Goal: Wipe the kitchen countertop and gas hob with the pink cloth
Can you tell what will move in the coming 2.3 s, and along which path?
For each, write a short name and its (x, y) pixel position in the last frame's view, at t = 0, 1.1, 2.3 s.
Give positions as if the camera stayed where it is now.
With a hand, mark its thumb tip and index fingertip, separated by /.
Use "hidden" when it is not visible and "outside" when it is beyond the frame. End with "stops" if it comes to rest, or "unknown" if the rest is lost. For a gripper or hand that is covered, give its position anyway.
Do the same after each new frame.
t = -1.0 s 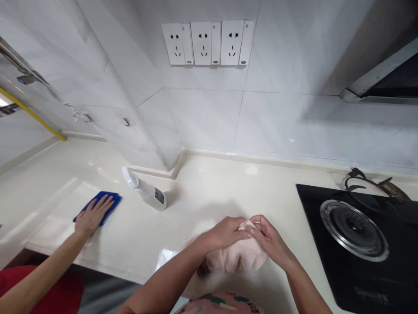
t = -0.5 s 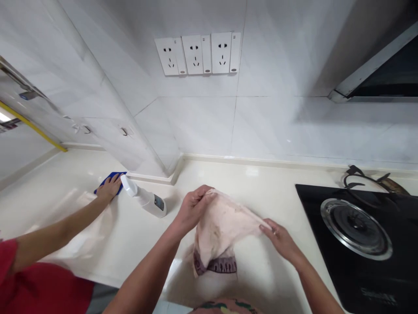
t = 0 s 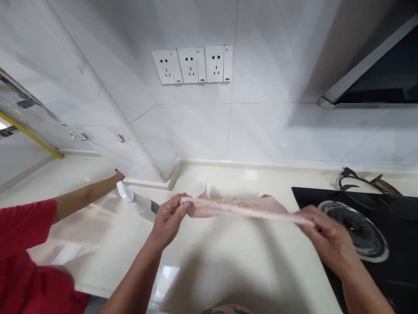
pink cloth with purple stripe: (238, 208) (236, 229) (237, 242)
left hand: (191, 203)/(189, 213) (190, 238)/(187, 233) (205, 245)/(208, 239)
right hand: (296, 223)/(290, 225) (289, 250)/(292, 250) (258, 247)/(256, 237)

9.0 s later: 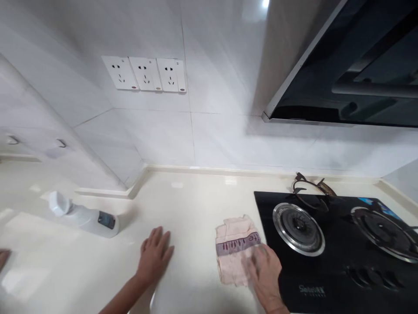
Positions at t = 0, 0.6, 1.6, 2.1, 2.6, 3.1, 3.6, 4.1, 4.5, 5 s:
pink cloth with purple stripe: (238, 249) (253, 216) (290, 269) (299, 270) (268, 249) (254, 199) (253, 236) (294, 232) (326, 229) (292, 278)
left hand: (169, 248)/(171, 234) (158, 252)/(157, 237) (159, 249)/(156, 235) (159, 248)/(156, 234) (159, 251)/(157, 236) (159, 252)/(157, 237) (159, 250)/(156, 236) stops
right hand: (246, 259)/(251, 249) (256, 207)/(258, 205) (289, 275)/(289, 263) (296, 270)/(298, 265) (265, 245)/(266, 232) (251, 199)/(251, 191) (251, 236)/(250, 224) unknown

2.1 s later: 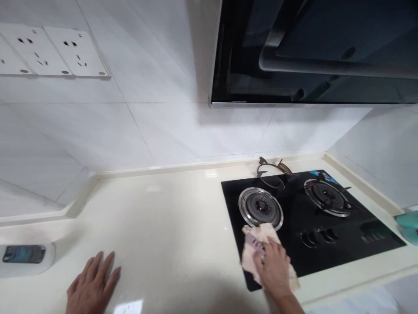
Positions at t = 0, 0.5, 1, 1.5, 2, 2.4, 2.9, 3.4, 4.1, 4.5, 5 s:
pink cloth with purple stripe: (263, 251) (234, 239) (221, 192) (220, 229) (258, 216) (284, 207) (256, 261) (290, 240) (256, 229) (251, 213) (246, 199)
right hand: (260, 252)/(262, 246) (232, 236)/(232, 223) (219, 193)/(219, 184) (217, 231)/(217, 218) unknown

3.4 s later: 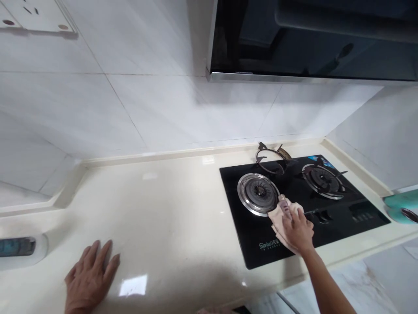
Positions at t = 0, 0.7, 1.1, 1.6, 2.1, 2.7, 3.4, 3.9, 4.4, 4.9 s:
pink cloth with purple stripe: (286, 222) (255, 214) (249, 198) (244, 184) (240, 188) (234, 220) (325, 249) (234, 271) outside (226, 271)
right hand: (286, 216)/(290, 210) (257, 212)/(261, 204) unknown

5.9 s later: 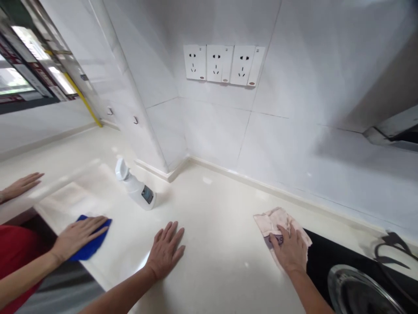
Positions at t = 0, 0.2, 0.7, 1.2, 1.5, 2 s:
pink cloth with purple stripe: (280, 232) (280, 221) (219, 229) (237, 260) (276, 251) outside
right hand: (273, 235)/(279, 227) (273, 222)/(279, 216) (211, 239)/(215, 226) (235, 279)/(237, 259) (266, 252)/(274, 241) outside

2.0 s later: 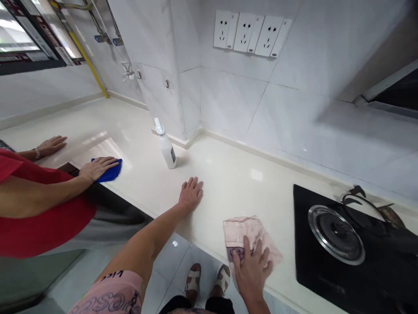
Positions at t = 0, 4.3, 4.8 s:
pink cloth with purple stripe: (248, 243) (195, 188) (201, 172)
left hand: (200, 190)/(202, 183) (209, 189)/(205, 178) (215, 172)/(208, 163)

